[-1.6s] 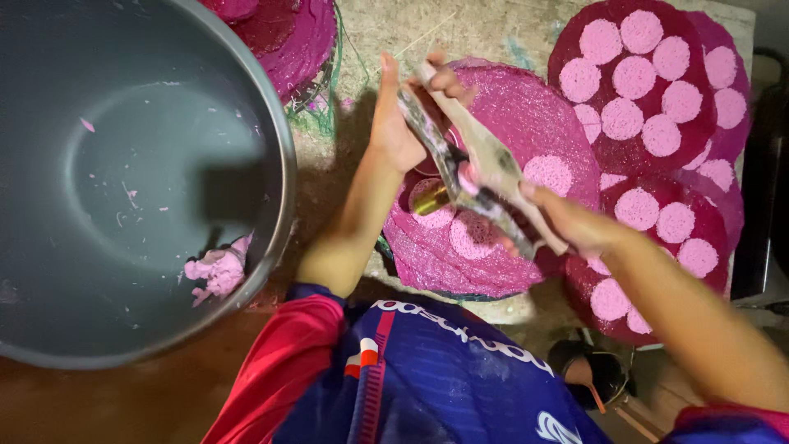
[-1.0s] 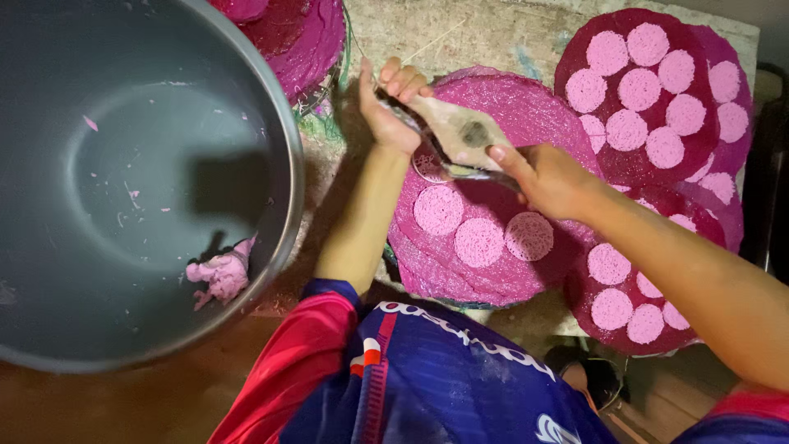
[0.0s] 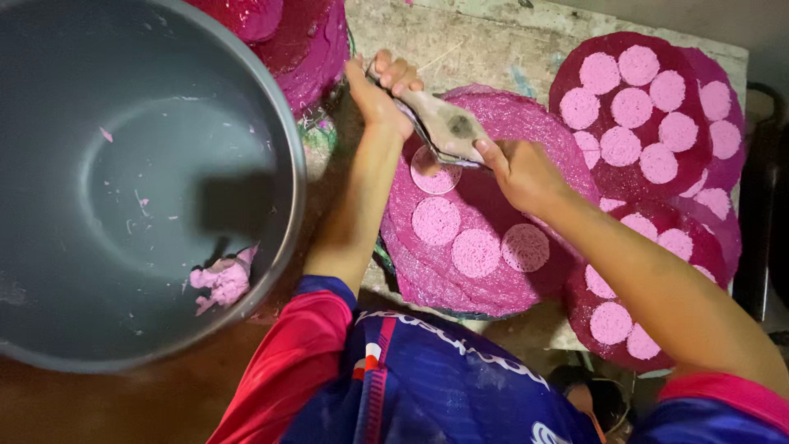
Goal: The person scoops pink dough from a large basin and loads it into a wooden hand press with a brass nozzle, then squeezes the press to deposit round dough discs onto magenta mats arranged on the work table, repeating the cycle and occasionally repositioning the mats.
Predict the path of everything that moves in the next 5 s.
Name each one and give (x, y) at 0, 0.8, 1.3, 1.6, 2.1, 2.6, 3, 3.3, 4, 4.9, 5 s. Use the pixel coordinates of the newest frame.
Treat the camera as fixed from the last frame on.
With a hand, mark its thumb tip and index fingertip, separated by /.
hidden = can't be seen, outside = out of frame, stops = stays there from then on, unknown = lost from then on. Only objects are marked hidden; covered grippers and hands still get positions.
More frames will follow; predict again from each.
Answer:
wooden press base with brass nozzle: (435, 150) (537, 171) (627, 258) (622, 276) (586, 236) (603, 250) (535, 242) (268, 332) (71, 313) (24, 317) (16, 315)
wooden press plunger: (454, 127) (568, 172) (653, 271) (650, 281) (614, 236) (637, 259) (575, 234) (323, 350) (199, 424) (18, 215) (15, 215)
thin white ring mold: (435, 170) (438, 169) (490, 201) (483, 185) stops
flat dough scraper stick: hidden (220, 246) (220, 246) (220, 246) (220, 246) (220, 246) (220, 246) (220, 246) (220, 246) (240, 215) (248, 229)
left hand: (359, 43)/(380, 65) (452, 188)/(428, 124) (497, 228)/(496, 155) (405, 213)/(345, 194) (433, 226)/(423, 197) (437, 242)/(424, 211) (394, 294)/(384, 256) (311, 357)/(336, 320) (83, 345)/(109, 287) (36, 268)/outside (35, 270)/outside
right hand: (483, 139)/(491, 158) (580, 227)/(537, 219) (655, 315)/(603, 292) (607, 313)/(589, 290) (568, 265)/(543, 249) (591, 294)/(596, 244) (520, 281)/(514, 244) (362, 361)/(349, 312) (221, 440)/(246, 382) (272, 210)/(279, 207) (272, 223)/(279, 223)

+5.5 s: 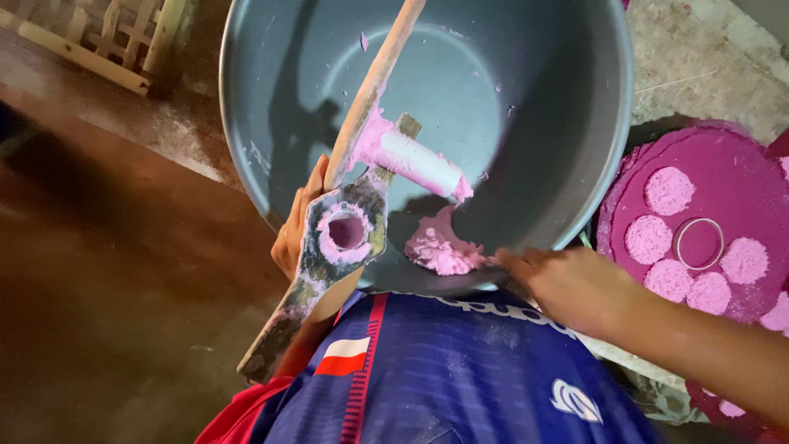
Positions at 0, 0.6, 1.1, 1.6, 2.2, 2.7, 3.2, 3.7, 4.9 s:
wooden press base with brass nozzle: (344, 234) (392, 229) (364, 181) (359, 211) (364, 179) (396, 200) (386, 184) (357, 134) (549, 301)
wooden press plunger: (372, 138) (474, 154) (433, 110) (439, 135) (469, 105) (491, 164) (479, 126) (419, 25) outside
flat dough scraper stick: (483, 260) (521, 238) (484, 239) (487, 226) (493, 236) (447, 218) (440, 214) (418, 174) (433, 231)
left hand: (359, 204)/(333, 168) (404, 220)/(404, 150) (403, 189)/(387, 117) (411, 215)/(391, 132) (403, 190)/(406, 127) (436, 225)/(446, 149) (414, 193)/(421, 124) (381, 125)/(339, 42) (556, 350)/(568, 332)
right hand: (527, 286)/(502, 251) (581, 265)/(553, 245) (581, 321)/(557, 285) (590, 327)/(578, 294) (617, 339)/(584, 284) (476, 274)/(474, 256) (503, 277)/(502, 262) (451, 233)/(451, 192) outside/(788, 297)

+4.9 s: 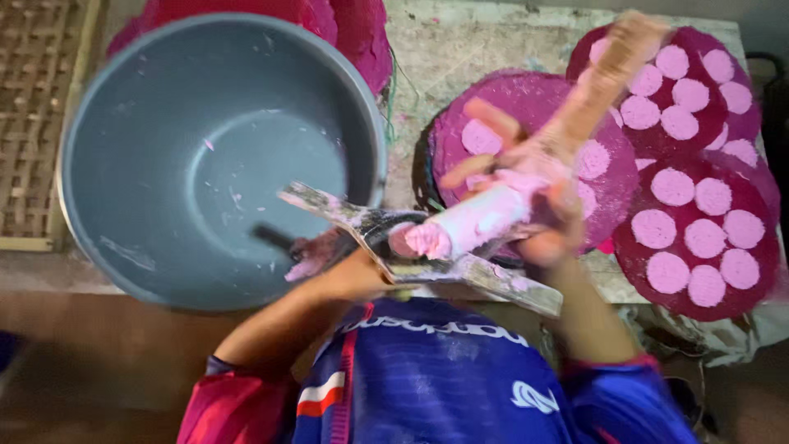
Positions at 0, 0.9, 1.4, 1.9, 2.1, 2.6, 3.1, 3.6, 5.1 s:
wooden press base with brass nozzle: (404, 244) (640, 168) (591, 157) (548, 148) (555, 151) (545, 134) (554, 130) (554, 119) (585, 127)
wooden press plunger: (530, 185) (686, 143) (641, 122) (573, 123) (585, 127) (573, 111) (585, 109) (605, 123) (620, 99)
left hand: (430, 283)/(438, 264) (657, 155)/(706, 70) (535, 85)/(547, 62) (469, 70)/(487, 71) (486, 79)/(503, 79) (490, 46)/(501, 49) (501, 48)/(515, 47) (503, 53)/(526, 52) (524, 29)/(559, 34)
right hand: (564, 199)/(483, 126) (764, 189)/(654, 217) (679, 152)/(636, 188) (613, 140)/(607, 192) (624, 142)/(626, 200) (601, 135)/(598, 177) (617, 131)/(617, 174) (643, 149)/(598, 168) (652, 113)/(632, 163)

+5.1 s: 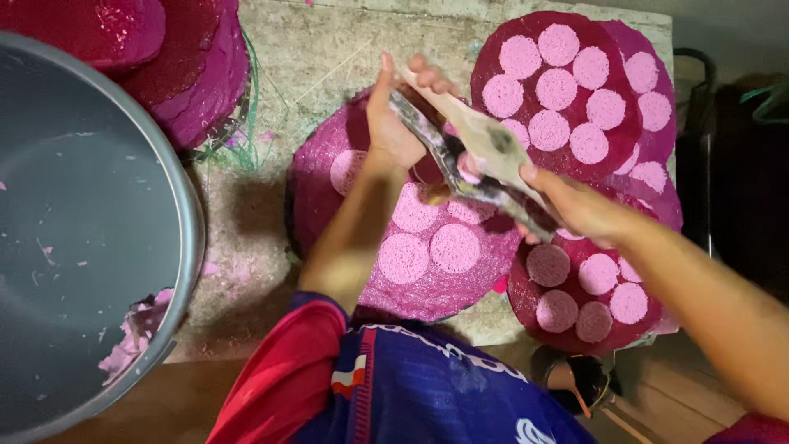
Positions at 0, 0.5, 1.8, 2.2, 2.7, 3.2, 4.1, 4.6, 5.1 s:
wooden press base with brass nozzle: (457, 176) (445, 161) (433, 131) (510, 136) (567, 210) (571, 224) (495, 233) (516, 243) (506, 213)
wooden press plunger: (494, 146) (472, 133) (459, 115) (549, 152) (599, 227) (600, 241) (521, 250) (542, 257) (542, 222)
thin white ring mold: (434, 166) (434, 166) (434, 166) (436, 163) (436, 162) (431, 159) (411, 158) (389, 133) (392, 95)
left hand: (380, 50)/(421, 61) (377, 67)/(393, 78) (362, 30)/(393, 45) (437, 195)/(431, 127) (448, 196)/(460, 155) (427, 186)/(453, 175) (431, 196)/(421, 128) (458, 182)/(466, 125) outside
right hand: (529, 164)/(513, 211) (502, 150)/(519, 196) (488, 139)/(496, 164) (569, 206)/(523, 181) (602, 267)/(557, 241) (598, 280)/(557, 253) (530, 290)/(492, 278) (548, 304)/(508, 285) (545, 261)/(496, 242)

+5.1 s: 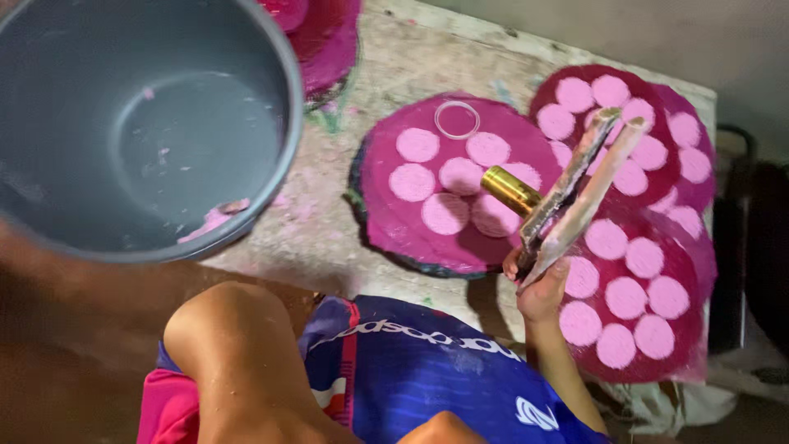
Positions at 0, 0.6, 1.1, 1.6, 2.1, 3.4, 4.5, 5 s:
wooden press base with brass nozzle: (538, 216) (112, 207) outside (36, 237) (87, 255) (106, 191) (93, 136) (52, 107)
wooden press plunger: (570, 228) (164, 231) (46, 315) (110, 169) (108, 175) (99, 115) (118, 67) (31, 6)
flat dough scraper stick: (232, 207) (232, 207) (232, 207) (232, 207) (242, 189) (198, 220) (104, 132) (141, 131)
left hand: outside (156, 218)/(159, 197) (21, 293)/(42, 273) (23, 255)/(84, 227) (123, 215)/(103, 197) (112, 174)/(87, 161) (115, 140)/(85, 92) (85, 104)/(46, 78)
right hand: (567, 262)/(523, 245) (215, 243)/(214, 175) (74, 295)/(111, 271) (150, 109)/(145, 105) (279, 195)/(274, 190) (214, 226)/(214, 222) (178, 164)/(158, 143) (182, 166)/(165, 138)

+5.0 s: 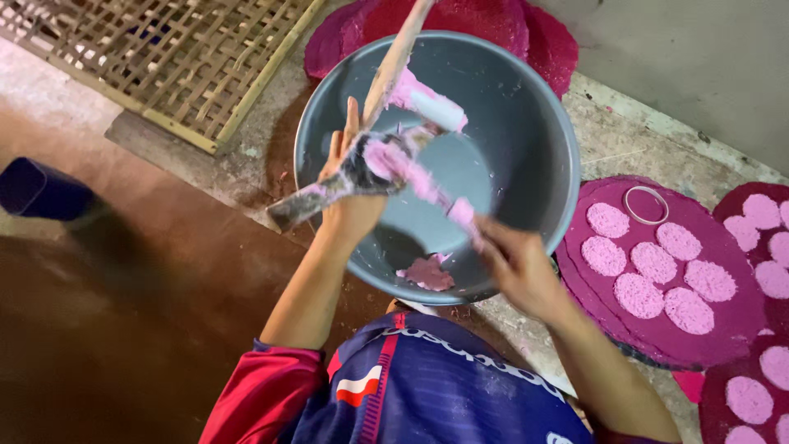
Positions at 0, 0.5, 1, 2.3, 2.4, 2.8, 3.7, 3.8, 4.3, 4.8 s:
wooden press base with brass nozzle: (374, 166) (318, 139) (537, 328) (715, 407) (719, 390) (783, 349) outside outside (652, 380) (617, 335)
wooden press plunger: (401, 84) (360, 77) (762, 391) outside (734, 435) outside outside outside (711, 376) (656, 330)
thin white ring mold: (646, 205) (646, 205) (646, 205) (646, 205) (646, 205) (646, 205) (604, 325) (610, 327) (626, 338) (626, 338)
flat dough scraper stick: (450, 206) (426, 258) (455, 292) stops
round magenta mat stack: (656, 268) (656, 268) (656, 268) (611, 283) (616, 280) (637, 281) (697, 335) stops
left hand: (396, 168)/(384, 143) (349, 162)/(344, 132) (545, 372)/(568, 343) (602, 178)/(571, 181) (598, 169)/(564, 177) (559, 186)/(547, 183) (572, 348)/(589, 286) (583, 351)/(599, 291) (619, 254)/(650, 263) (573, 226)/(585, 237)
right hand: (471, 243)/(459, 212) (450, 279)/(452, 270) outside/(757, 297) (653, 418)/(656, 393) (657, 398)/(657, 380) (725, 377)/(767, 351) outside outside (747, 420)/(670, 426) (685, 366)/(668, 411)

